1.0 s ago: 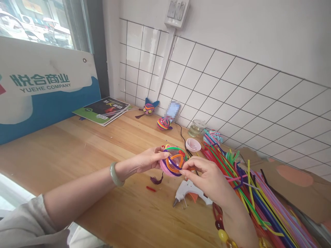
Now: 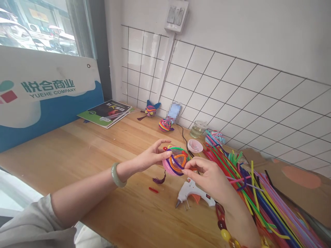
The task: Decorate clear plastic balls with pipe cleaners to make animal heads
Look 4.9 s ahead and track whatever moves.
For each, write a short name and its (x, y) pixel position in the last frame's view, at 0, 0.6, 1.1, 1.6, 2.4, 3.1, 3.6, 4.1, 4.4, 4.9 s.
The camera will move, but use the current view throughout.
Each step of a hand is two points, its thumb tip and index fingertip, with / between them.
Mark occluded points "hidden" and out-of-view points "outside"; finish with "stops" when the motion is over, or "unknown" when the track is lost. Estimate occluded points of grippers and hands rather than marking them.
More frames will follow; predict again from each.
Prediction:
clear plastic ball wrapped in colorful pipe cleaners: (176, 161) (176, 161) (175, 161) (175, 160) (175, 159) (173, 158) (175, 160) (174, 160) (174, 157) (166, 143)
left hand: (173, 152)/(172, 143) (172, 160)/(174, 141) (175, 168)/(175, 144) (176, 165)/(173, 142) (176, 162)/(172, 141) (179, 169)/(171, 143) (175, 161)/(177, 145) (174, 158)/(178, 147) (174, 155)/(175, 145) (165, 142)/(160, 126)
right hand: (184, 169)/(185, 174) (184, 169)/(185, 173) (183, 168)/(184, 173) (185, 166)/(183, 169) (185, 165)/(184, 168) (182, 166)/(180, 168) (184, 166)/(183, 169) (184, 165)/(183, 169) (186, 165)/(185, 162) (198, 192)/(200, 195)

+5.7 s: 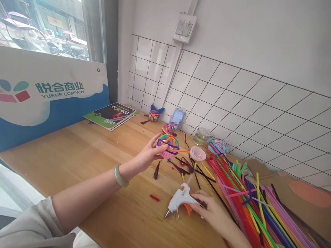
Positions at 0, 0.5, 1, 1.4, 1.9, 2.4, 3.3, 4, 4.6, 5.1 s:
clear plastic ball wrapped in colorful pipe cleaners: (168, 147) (174, 156) (173, 152) (170, 149) (169, 147) (172, 153) (174, 156) stops
white hot glue gun: (182, 198) (181, 197) (181, 197) (180, 197) (204, 181) (202, 187) (198, 186) (199, 186) (198, 186) (201, 185)
left hand: (168, 145)/(162, 134) (176, 159)/(169, 139) (172, 157)/(169, 137) (163, 145)/(172, 143) (164, 144)/(168, 142) (170, 151)/(170, 147) (173, 154)/(172, 149) stops
right hand: (189, 201)/(188, 201) (191, 168)/(186, 171) (180, 178)/(176, 176) (185, 198)/(190, 206) (201, 188)/(193, 192) (194, 193)/(194, 189) (191, 191)/(194, 186) (192, 190)/(195, 187) (192, 191)/(194, 188) (193, 191)/(195, 190)

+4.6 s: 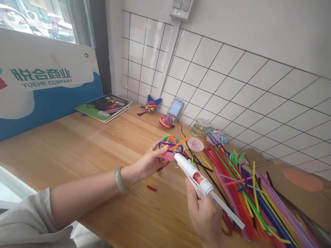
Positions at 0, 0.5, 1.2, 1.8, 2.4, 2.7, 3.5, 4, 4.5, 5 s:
clear plastic ball wrapped in colorful pipe cleaners: (171, 148) (171, 148) (167, 142) (176, 160) (180, 166) stops
white hot glue gun: (194, 177) (197, 176) (188, 184) (178, 188) stops
left hand: (169, 146)/(169, 142) (169, 146)/(168, 141) (165, 140)/(165, 137) (178, 159)/(170, 145) (182, 165)/(175, 150) (181, 166)/(176, 152) (185, 177)/(184, 159) (183, 177)/(183, 158) (182, 176)/(183, 158) (182, 179)/(183, 158)
right hand: (188, 182)/(191, 179) (190, 183)/(192, 181) (191, 183)/(189, 195) (187, 180)/(190, 172) (191, 179)/(189, 181) (190, 179)/(189, 183) (189, 180)/(187, 183) (187, 180)/(186, 183) (191, 180)/(189, 181) (190, 179)/(190, 181)

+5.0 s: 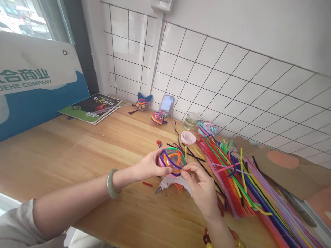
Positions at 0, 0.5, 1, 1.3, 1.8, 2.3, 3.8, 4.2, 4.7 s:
left hand: (175, 171)/(175, 152) (175, 170)/(172, 147) (175, 170)/(171, 147) (174, 172)/(169, 144) (175, 174)/(172, 142) (174, 172)/(171, 142) (176, 171)/(170, 141) (176, 172)/(171, 143) (176, 172)/(168, 140)

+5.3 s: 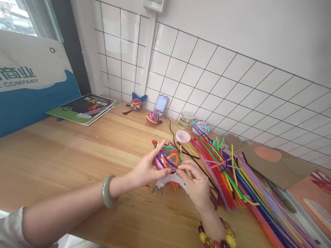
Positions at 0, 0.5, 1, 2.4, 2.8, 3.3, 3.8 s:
left hand: (172, 172)/(164, 140) (172, 171)/(161, 139) (172, 171)/(161, 141) (171, 168)/(161, 140) (171, 168)/(161, 139) (171, 174)/(162, 139) (171, 163)/(161, 139)

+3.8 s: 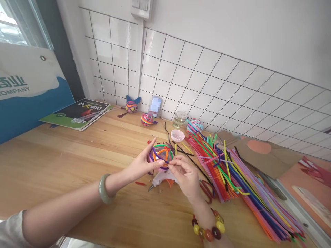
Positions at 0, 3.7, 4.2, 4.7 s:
clear plastic ball wrapped in colorful pipe cleaners: (161, 156) (155, 133) (152, 130) (151, 129)
red-handled scissors: (205, 187) (205, 187) (203, 184) (200, 181)
left hand: (164, 160)/(156, 139) (159, 129)/(161, 127) (156, 126)/(158, 125) (154, 125)/(157, 125)

